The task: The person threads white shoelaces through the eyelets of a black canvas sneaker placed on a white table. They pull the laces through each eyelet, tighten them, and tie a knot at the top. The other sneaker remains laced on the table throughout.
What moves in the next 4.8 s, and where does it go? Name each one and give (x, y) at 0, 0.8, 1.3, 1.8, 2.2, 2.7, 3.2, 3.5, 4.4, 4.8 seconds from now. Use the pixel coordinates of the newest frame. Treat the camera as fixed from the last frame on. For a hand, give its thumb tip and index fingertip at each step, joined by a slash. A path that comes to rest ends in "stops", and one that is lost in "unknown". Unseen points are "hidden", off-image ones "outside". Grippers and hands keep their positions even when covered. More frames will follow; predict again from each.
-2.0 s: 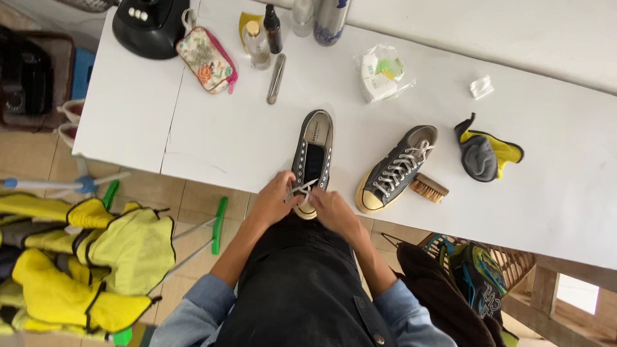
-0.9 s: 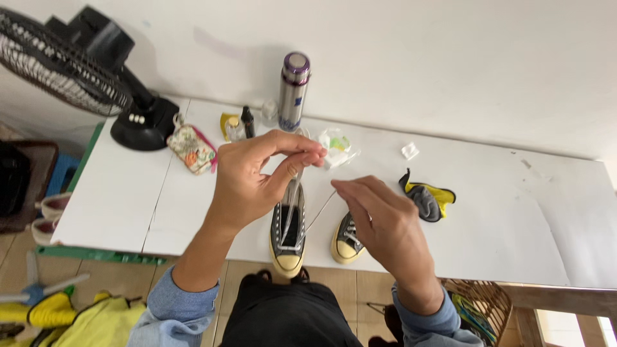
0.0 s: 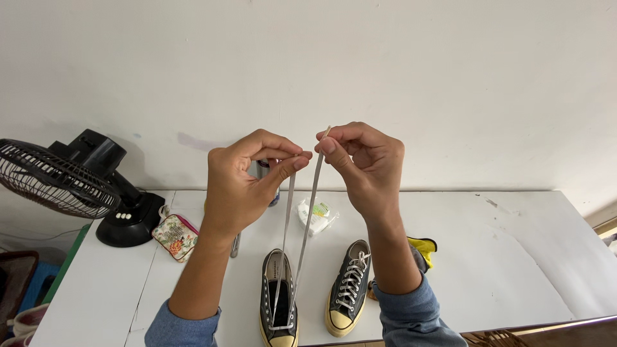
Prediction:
black canvas sneaker: (279, 301) (279, 301) (279, 293) (279, 293) (279, 294) (285, 290) (285, 286) (284, 284) (286, 291) (286, 291)
white shoelace: (292, 246) (288, 299) (289, 302) (290, 303) (290, 298) (282, 322) (291, 302) (286, 316) (287, 298) (290, 269)
left hand: (307, 157)/(299, 153) (277, 276)/(268, 260) (282, 339)/(279, 320) (281, 343)/(276, 330) (280, 342)/(267, 319) (281, 338)/(276, 315) (279, 328)/(279, 311) (281, 329)/(274, 332) (280, 305)/(278, 308) (290, 247)/(300, 247)
right hand: (323, 141)/(324, 139) (313, 307)/(312, 306) (287, 328)/(289, 324) (283, 329)/(280, 329) (277, 328)/(277, 326) (283, 307)/(286, 306) (283, 322)/(287, 325) (288, 304)/(285, 307) (305, 311)/(304, 320) (313, 252)/(307, 254)

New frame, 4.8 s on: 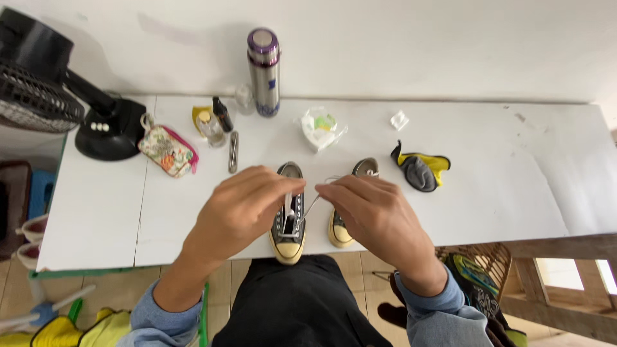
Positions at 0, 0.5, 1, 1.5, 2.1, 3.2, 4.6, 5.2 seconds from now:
black canvas sneaker: (288, 216) (288, 216) (288, 216) (288, 216) (288, 216) (287, 204) stops
white shoelace: (295, 214) (308, 191) (321, 186) (329, 203) (305, 210) (282, 231) (272, 238) (283, 235)
left hand: (295, 187)/(308, 188) (309, 79)/(320, 74) (370, 57)/(356, 50) (403, 90)/(392, 73) (71, 246)/(81, 225) (277, 230)/(275, 224) (258, 248)/(251, 256) (281, 228)/(280, 216)
right hand: (324, 191)/(316, 193) (345, 104)/(353, 100) (369, 63)/(391, 53) (417, 81)/(420, 83) (425, 130)/(421, 124) (280, 232)/(282, 229) (289, 240)/(283, 229) (302, 237)/(294, 224)

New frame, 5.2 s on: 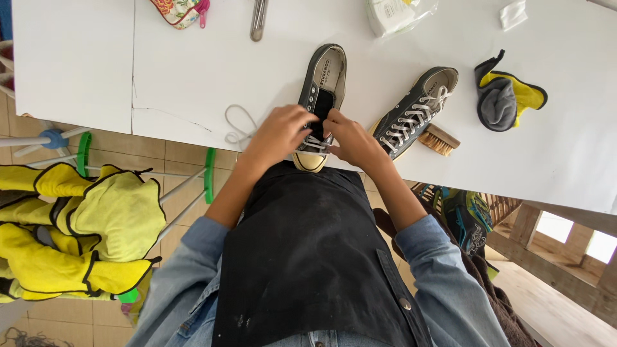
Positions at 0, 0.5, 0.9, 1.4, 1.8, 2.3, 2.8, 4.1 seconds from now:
white shoelace: (310, 144) (312, 148) (316, 140) (312, 143) (312, 145) (322, 159) (316, 136) (320, 144)
left hand: (310, 135)/(312, 120) (323, 143)/(322, 141) (321, 119)/(323, 118) (297, 137)/(290, 140) (307, 137)/(306, 132) (323, 156)/(320, 152) (274, 115)/(273, 122) (313, 132)/(317, 132)
right hand: (332, 151)/(326, 133) (332, 147)/(327, 138) (326, 148)/(324, 133) (327, 142)/(326, 144) (323, 142)/(320, 143) (339, 162)/(331, 164) (403, 154)/(406, 152) (345, 139)/(343, 137)

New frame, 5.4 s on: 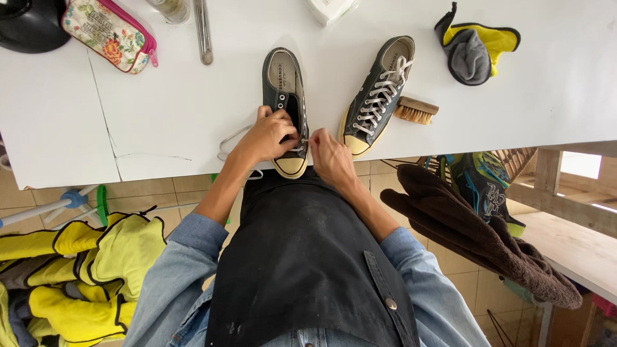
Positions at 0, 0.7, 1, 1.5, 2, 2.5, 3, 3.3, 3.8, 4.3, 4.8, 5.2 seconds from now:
white shoelace: (299, 146) (308, 142) (302, 149) (308, 142) (302, 144) (290, 146) (289, 143) (286, 147) (290, 148) (281, 153) (281, 210) (274, 308)
left hand: (298, 143)/(291, 142) (300, 149)/(294, 145) (299, 156)/(291, 147) (295, 152)/(291, 149) (291, 152)/(292, 144) (274, 147)/(269, 146) (276, 148)/(269, 152) (217, 151)/(225, 166) (279, 141)/(274, 150) (259, 157)/(257, 177) (167, 209)/(236, 198) unknown
right hand: (310, 141)/(314, 142) (463, 131)/(454, 133) (308, 141)/(316, 139) (323, 133)/(337, 114) (346, 142)/(350, 146) (302, 146)/(309, 144) (304, 144)/(308, 142) (313, 141)/(314, 144) (302, 143)/(306, 145) (307, 152)/(307, 153) (342, 203)/(324, 185) unknown

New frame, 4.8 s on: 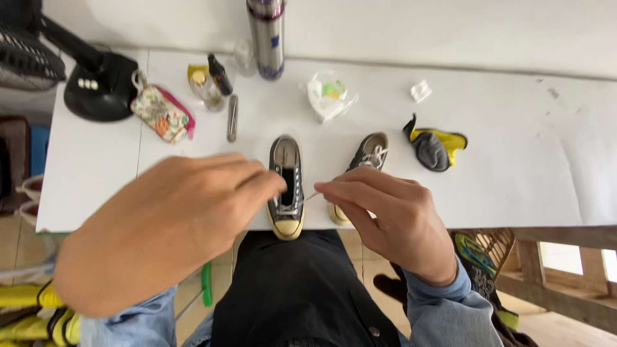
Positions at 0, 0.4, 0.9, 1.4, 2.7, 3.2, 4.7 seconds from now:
white shoelace: (291, 205) (297, 191) (303, 209) (306, 233) (291, 208) stops
left hand: (217, 204)/(263, 200) (283, 74)/(265, 83) (331, 98)/(303, 71) (337, 106)/(300, 73) (283, 202)/(287, 199) (283, 201)/(282, 206) (282, 223)/(280, 237)
right hand: (329, 198)/(319, 184) (339, 100)/(344, 93) (370, 81)/(370, 86) (406, 90)/(384, 92) (294, 212)/(292, 205) (293, 213)/(296, 210) (305, 211)/(307, 218)

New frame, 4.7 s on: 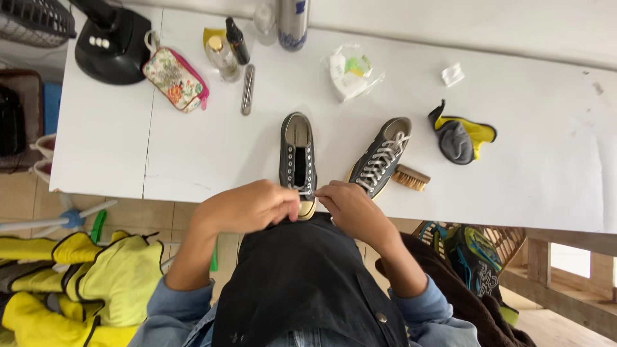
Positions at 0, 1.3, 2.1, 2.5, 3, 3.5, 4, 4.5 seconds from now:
white shoelace: (304, 193) (340, 210) (297, 206) (295, 195) (290, 192) (281, 190) (287, 194) (290, 195)
left hand: (294, 208)/(291, 222) (411, 71)/(376, 52) (247, 198)/(240, 195) (283, 182)/(282, 175) (285, 178)/(285, 174) (186, 195)/(184, 195) (266, 204)/(261, 215) (287, 182)/(283, 181)
right hand: (319, 196)/(319, 203) (470, 61)/(454, 65) (399, 139)/(395, 128) (300, 179)/(304, 180) (291, 181)/(292, 179) (296, 192)/(301, 185) (300, 194)/(305, 186) (304, 188)/(304, 184)

